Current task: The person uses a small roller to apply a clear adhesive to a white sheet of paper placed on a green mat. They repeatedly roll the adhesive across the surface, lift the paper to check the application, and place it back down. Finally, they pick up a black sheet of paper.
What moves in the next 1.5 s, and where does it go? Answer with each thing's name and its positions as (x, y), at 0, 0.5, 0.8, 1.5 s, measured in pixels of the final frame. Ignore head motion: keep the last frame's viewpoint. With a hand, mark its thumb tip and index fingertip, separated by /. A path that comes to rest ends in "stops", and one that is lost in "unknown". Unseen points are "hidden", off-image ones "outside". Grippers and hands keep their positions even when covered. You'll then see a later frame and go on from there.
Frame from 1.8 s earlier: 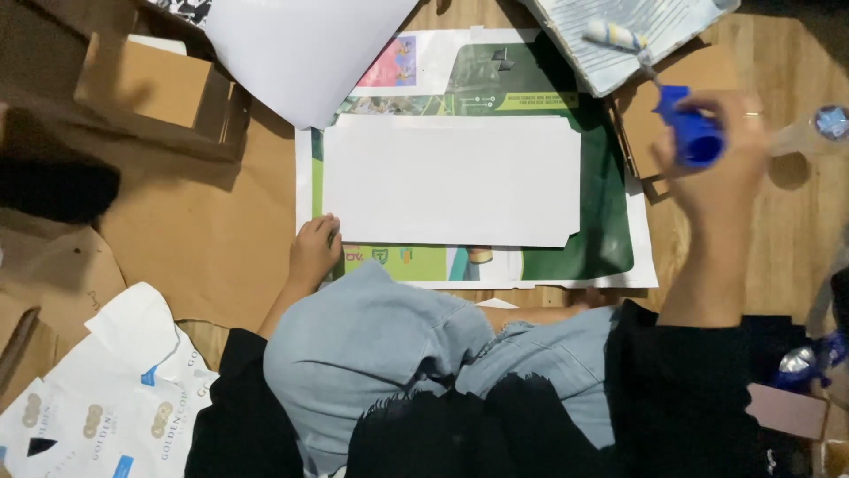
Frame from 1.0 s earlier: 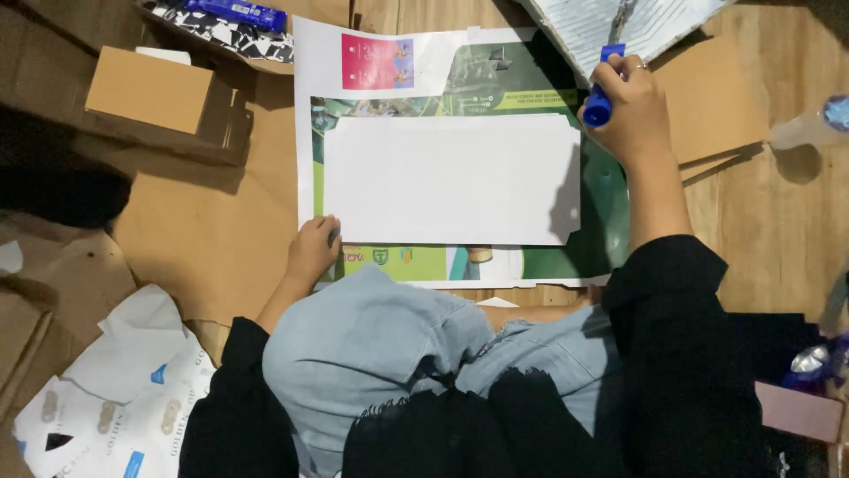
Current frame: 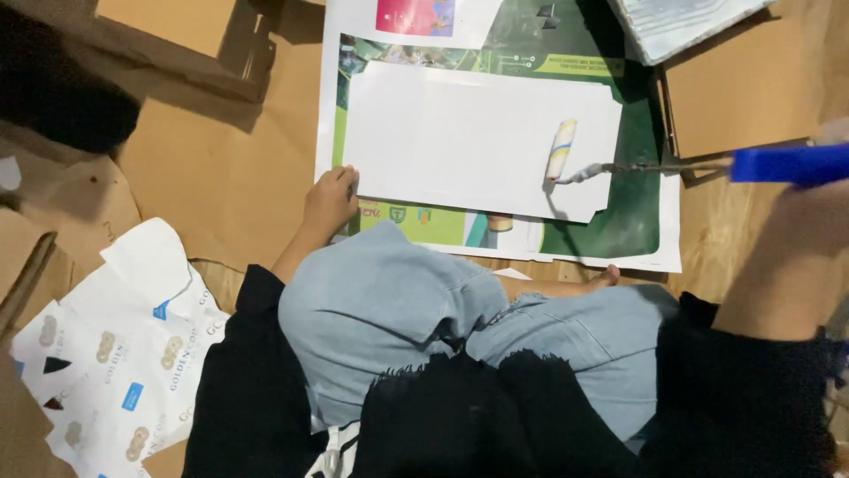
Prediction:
small paint roller with blue handle: (639, 103) (567, 155) (753, 154) (619, 66)

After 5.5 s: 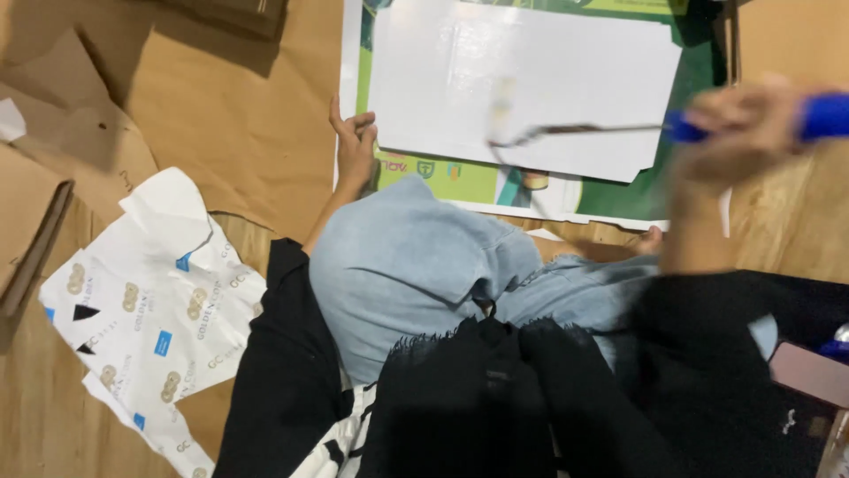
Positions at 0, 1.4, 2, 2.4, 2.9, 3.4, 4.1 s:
small paint roller with blue handle: (667, 127) (744, 157) (445, 183) (439, 164) (426, 101) (424, 95) (437, 79)
left hand: (370, 131)/(336, 98) (343, 140)/(383, 129) (313, 148)/(326, 131) (316, 146)/(326, 131) (348, 131)/(358, 118) (361, 130)/(361, 114) (361, 128)/(357, 114)
right hand: (785, 89)/(771, 106) (764, 158)/(769, 137) (449, 230)/(463, 231) (430, 211)/(450, 215) (429, 140)/(446, 145) (410, 129)/(434, 137) (432, 115)/(447, 125)

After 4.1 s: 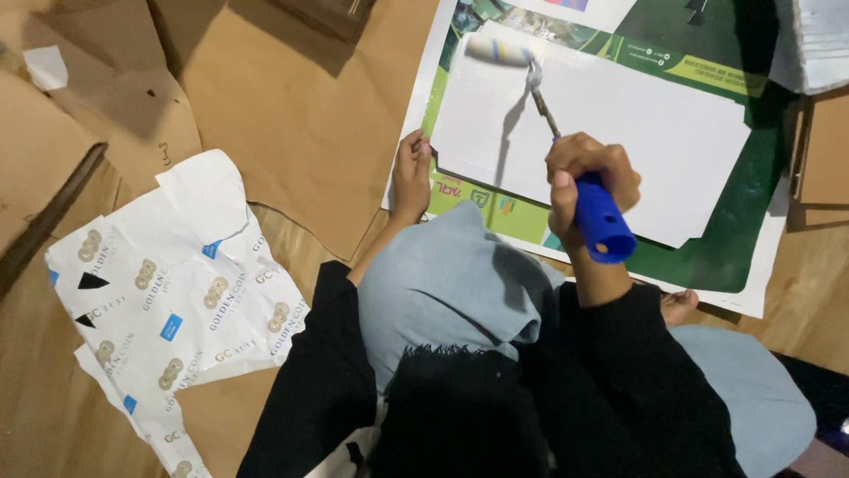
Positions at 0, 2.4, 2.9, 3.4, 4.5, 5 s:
small paint roller with blue handle: (561, 143) (826, 265) (786, 252) (767, 234) hidden hidden
white paper sheet with black underside: (589, 133) (589, 133) (589, 133) (589, 133) (596, 147) (564, 40)
left hand: (424, 150)/(419, 135) (430, 158)/(427, 134) (445, 180)/(430, 122) (436, 162)/(445, 119) (547, 117)/(556, 115) unknown
right hand: (551, 177)/(556, 187) outside outside outside unknown

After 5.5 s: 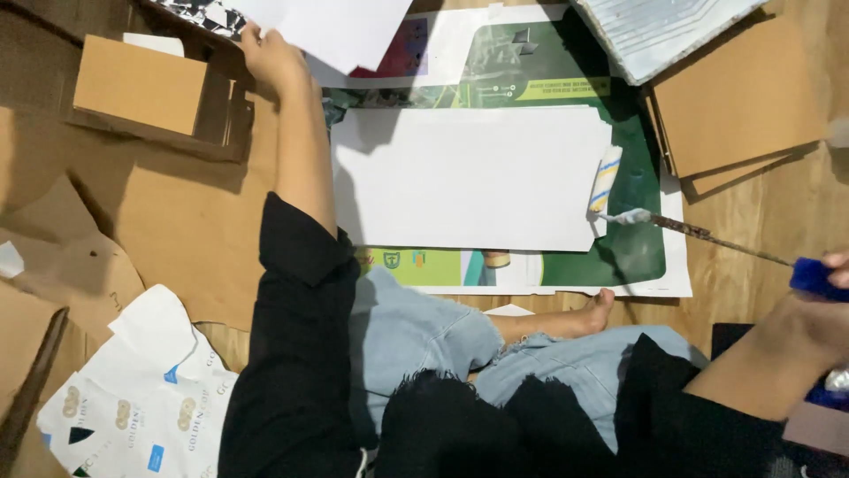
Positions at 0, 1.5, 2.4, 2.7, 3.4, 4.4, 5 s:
small paint roller with blue handle: hidden (666, 15) (696, 102) (754, 174) (483, 187) (552, 94) (764, 158)
white paper sheet with black underside: (332, 24) (272, 108) stops
left hand: (265, 36)/(255, 22) (368, 248)/(367, 226) (369, 254)/(372, 222) (369, 256)/(373, 222) (348, 248)/(341, 228) stops

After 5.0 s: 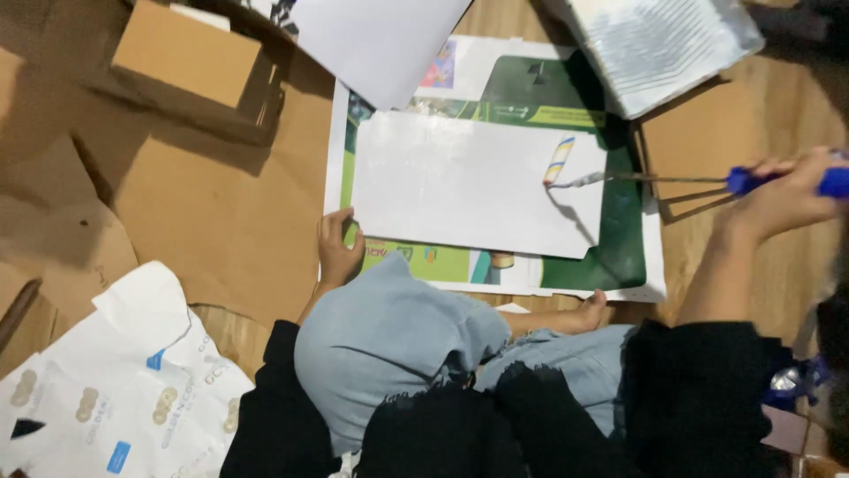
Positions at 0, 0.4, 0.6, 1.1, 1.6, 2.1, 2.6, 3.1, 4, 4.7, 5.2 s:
small paint roller with blue handle: (723, 181) (679, 225) (690, 232) (706, 243) (574, 210) (577, 219) (595, 247) (637, 233) (659, 242) (716, 303) (681, 238)
left hand: (356, 233)/(351, 212) (361, 238)/(354, 211) (360, 240)/(354, 211) (361, 239)/(353, 213) (344, 241)/(328, 212) (347, 243)/(336, 213) (328, 231)/(315, 204) (293, 143)/(279, 147) (352, 178)/(348, 189) (347, 178)/(344, 186) (354, 180)/(350, 189)
right hand: (805, 155)/(798, 177) (738, 208)/(758, 227) (763, 215)/(771, 233) (791, 222)/(776, 241) (619, 167)/(619, 183) (631, 191)/(642, 202) (645, 218)/(646, 237) (713, 195)/(748, 210) (759, 224)/(744, 245) (791, 314)/(791, 320) (718, 242)/(738, 252)

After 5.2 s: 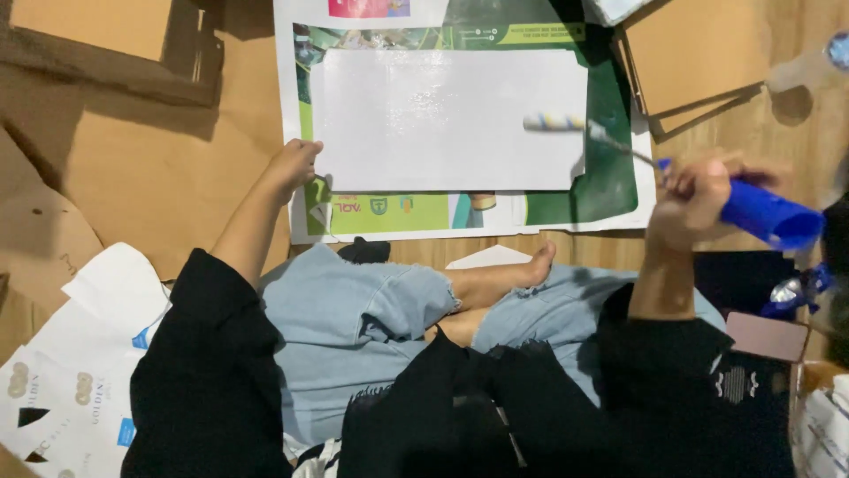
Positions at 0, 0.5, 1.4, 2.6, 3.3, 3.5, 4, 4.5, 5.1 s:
small paint roller with blue handle: (661, 165) (593, 134) (429, 169) (368, 210) (383, 145) (423, 170) (460, 179) (498, 153) (545, 150)
left hand: (318, 146)/(317, 156) (324, 143)/(318, 150) (320, 124)/(304, 136) (206, 109)/(226, 125) (288, 115)/(307, 134) (295, 117)/(312, 137) (296, 118)/(308, 138) (309, 120)/(307, 138) (327, 129)/(312, 131)
right hand: (699, 164)/(721, 171) (628, 145)/(641, 153) (442, 175)/(460, 188) (384, 226)/(397, 230) (382, 168)/(386, 182) (417, 181)/(421, 192) (458, 192)/(461, 210) (500, 168)/(503, 186) (548, 156)/(553, 180)

